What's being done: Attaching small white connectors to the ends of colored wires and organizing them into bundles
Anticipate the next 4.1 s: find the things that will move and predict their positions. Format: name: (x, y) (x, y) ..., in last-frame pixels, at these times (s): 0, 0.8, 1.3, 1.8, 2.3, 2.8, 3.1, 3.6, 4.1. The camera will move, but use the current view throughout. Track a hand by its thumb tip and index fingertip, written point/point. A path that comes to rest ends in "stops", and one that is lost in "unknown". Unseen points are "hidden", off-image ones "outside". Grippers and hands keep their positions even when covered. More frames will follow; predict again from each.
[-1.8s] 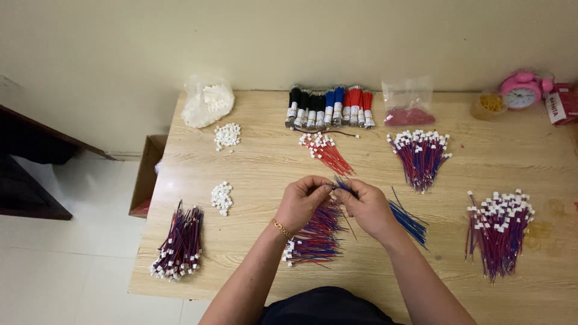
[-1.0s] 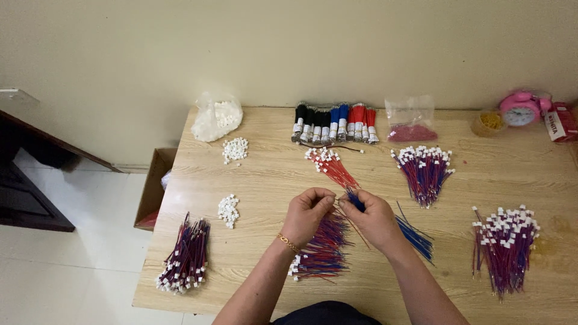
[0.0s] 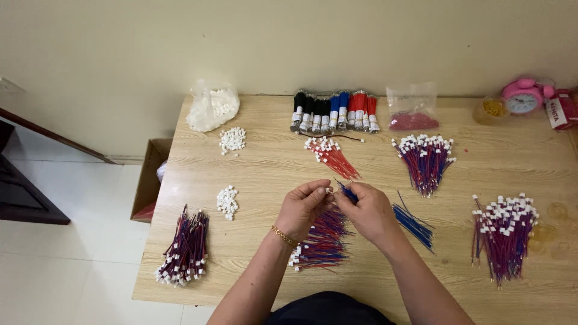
bunch of blue wires: (350, 194) (350, 194) (346, 193) (386, 173) (365, 173) (353, 183) (352, 194) (356, 199) (355, 200)
red wire with white connector: hidden hidden hidden hidden (325, 164) (332, 169) (331, 179) stops
left hand: (323, 190)/(328, 183) (324, 189)/(329, 183) (328, 192)/(332, 187) (313, 188)/(313, 185) (321, 166)/(321, 164) (339, 181)/(340, 176) (336, 194)/(339, 192) (334, 198)/(338, 197) (328, 196)/(336, 193)
right hand: (335, 196)/(340, 196) (336, 196)/(341, 197) (336, 194)/(343, 198) (382, 169)/(375, 173) (361, 176)/(359, 179) (350, 185)/(347, 186) (345, 200)/(345, 199) stops

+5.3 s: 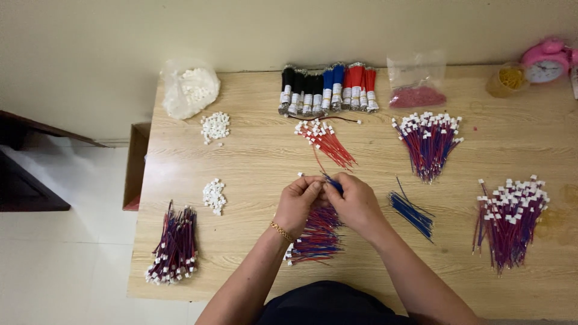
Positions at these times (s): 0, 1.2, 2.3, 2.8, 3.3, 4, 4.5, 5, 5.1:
bunch of blue wires: (335, 185) (349, 162) (350, 206) (344, 204) (336, 201) (364, 171) (356, 167) (392, 192) (387, 192)
red wire with white connector: hidden (325, 155) (327, 197) (324, 194) (323, 196) hidden hidden hidden hidden
left hand: (319, 183)/(324, 181) (314, 149)/(309, 144) (322, 200)/(323, 187) (319, 200)/(319, 187) (320, 200)/(321, 193) (321, 153)/(316, 148) (316, 155)/(313, 154) (315, 158)/(317, 157) (314, 163)/(314, 161)
right hand: (321, 188)/(324, 185) (345, 165)/(341, 171) (333, 209)/(337, 203) (331, 205)/(337, 206) (326, 205)/(331, 201) (359, 173)/(357, 183) (352, 169)/(351, 175) (375, 190)/(374, 191) (372, 190)/(371, 189)

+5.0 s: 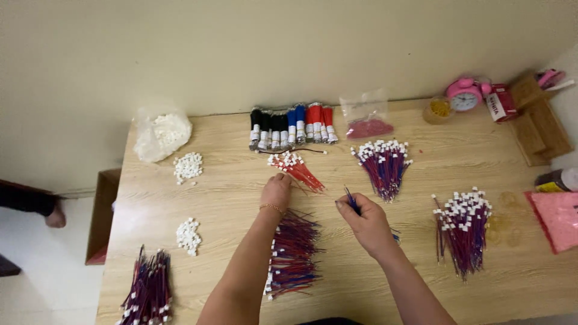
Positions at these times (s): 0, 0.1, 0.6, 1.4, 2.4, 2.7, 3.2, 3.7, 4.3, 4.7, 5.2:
bunch of blue wires: (353, 203) (349, 203) (326, 209) (326, 218) (320, 218) (334, 197) (332, 192) (317, 186) (317, 193) (310, 205) (325, 214)
red wire with white connector: (299, 185) (298, 187) (307, 207) (298, 198) (302, 197) (293, 210) hidden hidden hidden hidden hidden
red wire with white connector: hidden hidden hidden hidden hidden hidden (297, 176) (295, 180) (297, 187) (304, 204) (308, 208)
left hand: (287, 185)/(289, 184) (287, 189)/(286, 187) (298, 212)/(299, 203) (300, 217)/(302, 208) (305, 219)/(307, 212) (285, 217)/(288, 212) (287, 175)/(286, 170) (281, 177)/(280, 175) (281, 183)/(280, 180) (297, 205)/(298, 199) (304, 214)/(307, 210)
right hand: (339, 203)/(338, 204) (336, 203)/(335, 203) (313, 211)/(316, 206) (314, 219)/(316, 221) (311, 219)/(315, 222) (329, 195)/(324, 198) (332, 194)/(329, 200) (315, 188)/(313, 189) (316, 196)/(313, 194) (309, 207)/(307, 206) (310, 216)/(310, 214)

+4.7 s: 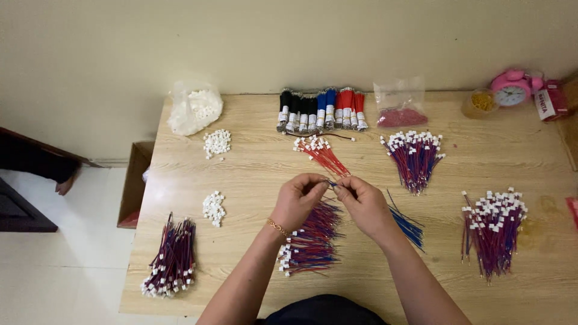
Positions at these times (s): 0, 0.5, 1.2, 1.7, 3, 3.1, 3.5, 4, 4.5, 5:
bunch of blue wires: (338, 186) (354, 195) (352, 196) (349, 195) (371, 169) (365, 172) (353, 171) (347, 181) (358, 194) (357, 193)
red wire with white connector: (331, 185) (335, 190) (334, 190) (332, 190) (321, 195) hidden hidden hidden hidden hidden
red wire with white connector: hidden hidden hidden hidden hidden hidden (324, 163) (338, 177) (337, 190) (339, 188)
left hand: (325, 185)/(325, 180) (331, 194)/(334, 191) (323, 189)/(332, 187) (321, 188)/(330, 186) (305, 176)/(305, 173) (306, 167)/(304, 163) (313, 160)/(310, 158) (332, 176)/(333, 170) (330, 187)/(331, 184) (328, 189)/(334, 182)
right hand: (337, 188)/(335, 187) (339, 196)/(338, 194) (341, 193)/(341, 192) (339, 197)/(340, 195) (369, 169)/(362, 174) (365, 172)/(359, 176) (351, 172)/(346, 174) (344, 182)/(341, 183) (344, 196)/(343, 190) (344, 192)/(348, 189)

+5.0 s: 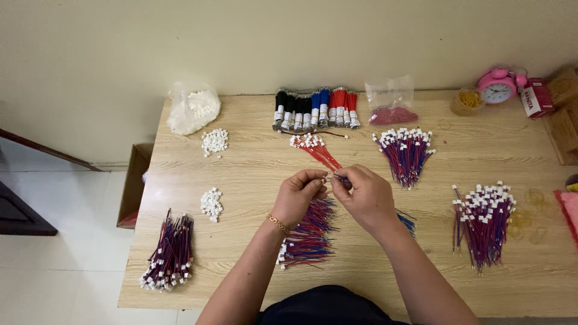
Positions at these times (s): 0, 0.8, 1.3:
left hand: (320, 181)/(325, 174) (316, 182)/(316, 171) (317, 179)/(316, 166)

